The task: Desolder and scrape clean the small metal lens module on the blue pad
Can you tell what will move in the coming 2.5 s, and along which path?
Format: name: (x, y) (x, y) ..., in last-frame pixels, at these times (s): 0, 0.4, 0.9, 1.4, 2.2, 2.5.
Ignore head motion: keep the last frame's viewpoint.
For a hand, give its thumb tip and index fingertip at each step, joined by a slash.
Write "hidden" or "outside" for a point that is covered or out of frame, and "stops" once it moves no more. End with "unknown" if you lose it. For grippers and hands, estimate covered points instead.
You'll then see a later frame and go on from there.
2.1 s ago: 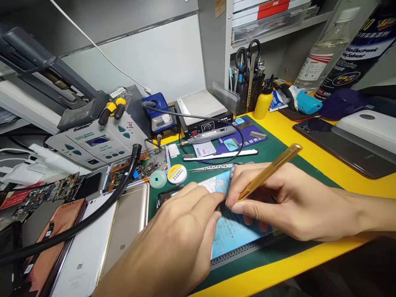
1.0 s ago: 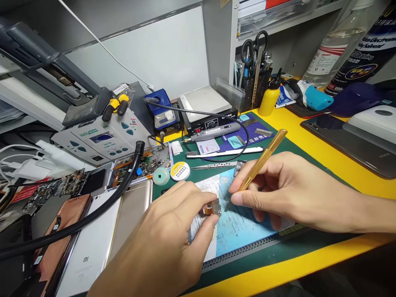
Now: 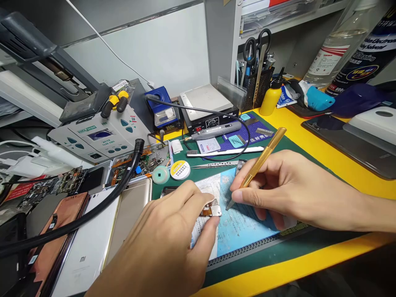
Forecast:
gold craft knife: (260, 162) (260, 163) (263, 162) (262, 152) (267, 151) (268, 150)
small metal lens module with flex cable: (213, 210) (213, 211) (213, 212) (211, 209) (204, 212) (201, 212)
left hand: (207, 215)/(217, 210) (207, 215)/(218, 210) (207, 220)/(218, 213) (216, 208)/(223, 196) (217, 201)/(226, 204) (208, 195)/(219, 198)
right hand: (230, 205)/(234, 200) (230, 205)/(234, 200) (230, 205)/(234, 201) (233, 187)/(239, 187) (234, 184)/(243, 189) (235, 177)/(245, 183)

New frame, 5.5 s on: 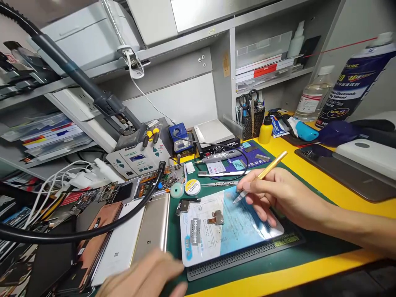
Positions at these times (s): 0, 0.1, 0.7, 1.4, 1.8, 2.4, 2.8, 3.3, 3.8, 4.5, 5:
gold craft knife: (265, 173) (266, 172) (267, 173) (267, 182) (266, 184) stops
small metal lens module with flex cable: (217, 218) (217, 218) (222, 220) (227, 219) stops
right hand: (236, 184)/(241, 193) (236, 181)/(238, 192) (237, 190)/(249, 200) (236, 204)/(244, 214) (234, 216)/(241, 217) (236, 214)/(242, 215) (236, 213)/(241, 218) (236, 211)/(240, 217) (235, 218)/(241, 218) (233, 209)/(239, 217) (235, 210)/(240, 216)

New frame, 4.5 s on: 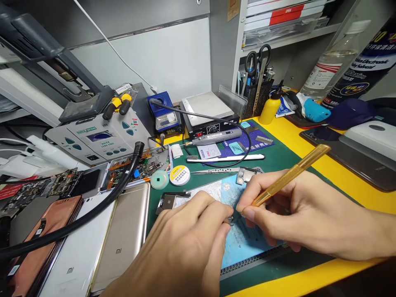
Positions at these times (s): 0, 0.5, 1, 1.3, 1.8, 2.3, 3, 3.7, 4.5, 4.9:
gold craft knife: (285, 180) (285, 179) (296, 187) (291, 181) (293, 185) (283, 179) (276, 180) (278, 178) (276, 165) (273, 163)
small metal lens module with flex cable: (228, 220) (228, 220) (229, 220) (228, 219) (228, 219) (229, 218) (225, 218) (224, 217) (220, 207) (219, 210)
left hand: (218, 224)/(233, 224) (219, 222)/(230, 224) (218, 223)/(228, 229) (219, 222)/(228, 227) (218, 223)/(227, 231) (218, 222)/(227, 228) (218, 223)/(232, 224) (217, 223)/(232, 218) (215, 210)/(228, 201) (215, 215)/(226, 203)
right hand: (237, 210)/(246, 221) (239, 210)/(246, 219) (242, 223)/(243, 227) (239, 213)/(249, 219) (241, 229)/(243, 226) (236, 222)/(243, 219) (236, 226)/(240, 219) (239, 215)/(246, 215) (241, 191)/(253, 201) (245, 185)/(255, 194)

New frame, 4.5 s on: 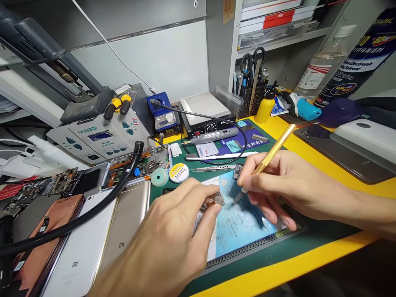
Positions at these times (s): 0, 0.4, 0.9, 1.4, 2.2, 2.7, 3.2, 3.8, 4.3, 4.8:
gold craft knife: (268, 159) (266, 157) (266, 156) (266, 157) (267, 159) (288, 157) outside (336, 93) (332, 94) (327, 97)
small metal lens module with flex cable: (217, 200) (216, 203) (226, 207) stops
double-edge razor blade: hidden hidden hidden (180, 225) (180, 225) (181, 230) hidden hidden (241, 137) hidden
left hand: (212, 203)/(224, 194) (213, 207)/(223, 196) (216, 209)/(226, 199) (173, 174)/(175, 187) (172, 236)/(178, 223) (177, 260)/(184, 239) unknown
right hand: (236, 185)/(248, 193) (240, 179)/(249, 187) (240, 177)/(247, 184) (236, 176)/(247, 189) (237, 179)/(244, 187) (239, 185)/(249, 183) (313, 79)/(310, 94) (292, 85)/(283, 93) (290, 86)/(279, 94) (287, 88)/(278, 97)

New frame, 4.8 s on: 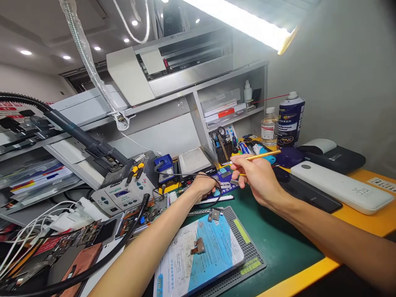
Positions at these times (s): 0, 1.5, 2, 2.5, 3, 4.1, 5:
gold craft knife: (254, 158) (217, 196) (216, 196) (218, 200) (220, 202) (217, 208) (216, 208)
left hand: (222, 180)/(217, 181) (201, 222)/(200, 231) (190, 250)/(191, 245) (195, 248)/(195, 246) (193, 249)/(195, 249) (191, 246)/(192, 252) (189, 245)/(198, 231)
right hand: (229, 155)/(229, 158) (199, 207)/(207, 213) (197, 207)/(210, 221) (201, 216)/(211, 230) (198, 224)/(212, 233) (195, 245)/(208, 240) (194, 239)/(208, 239)

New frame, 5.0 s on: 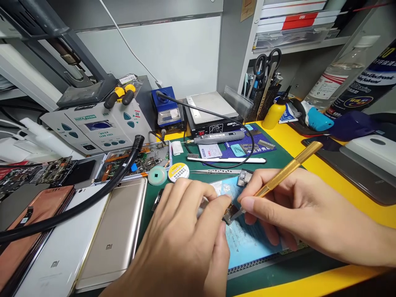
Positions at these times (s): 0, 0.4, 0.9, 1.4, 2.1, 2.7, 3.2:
gold craft knife: (282, 176) (280, 172) (274, 175) (275, 174) (277, 174) (277, 178) (305, 180)
small metal lens module with flex cable: (229, 214) (228, 212) (227, 219) (228, 219) (236, 222) (232, 221) (227, 228)
left hand: (214, 216)/(231, 201) (223, 222)/(226, 210) (218, 220)/(234, 212) (218, 224)/(234, 219) (222, 220)/(236, 218) (237, 235)/(225, 222) (220, 234)/(225, 225)
right hand: (234, 216)/(253, 217) (232, 208)/(249, 214) (232, 212)/(247, 218) (232, 212)/(246, 214) (229, 218)/(248, 218) (228, 219)/(248, 222) (238, 214)/(251, 215)

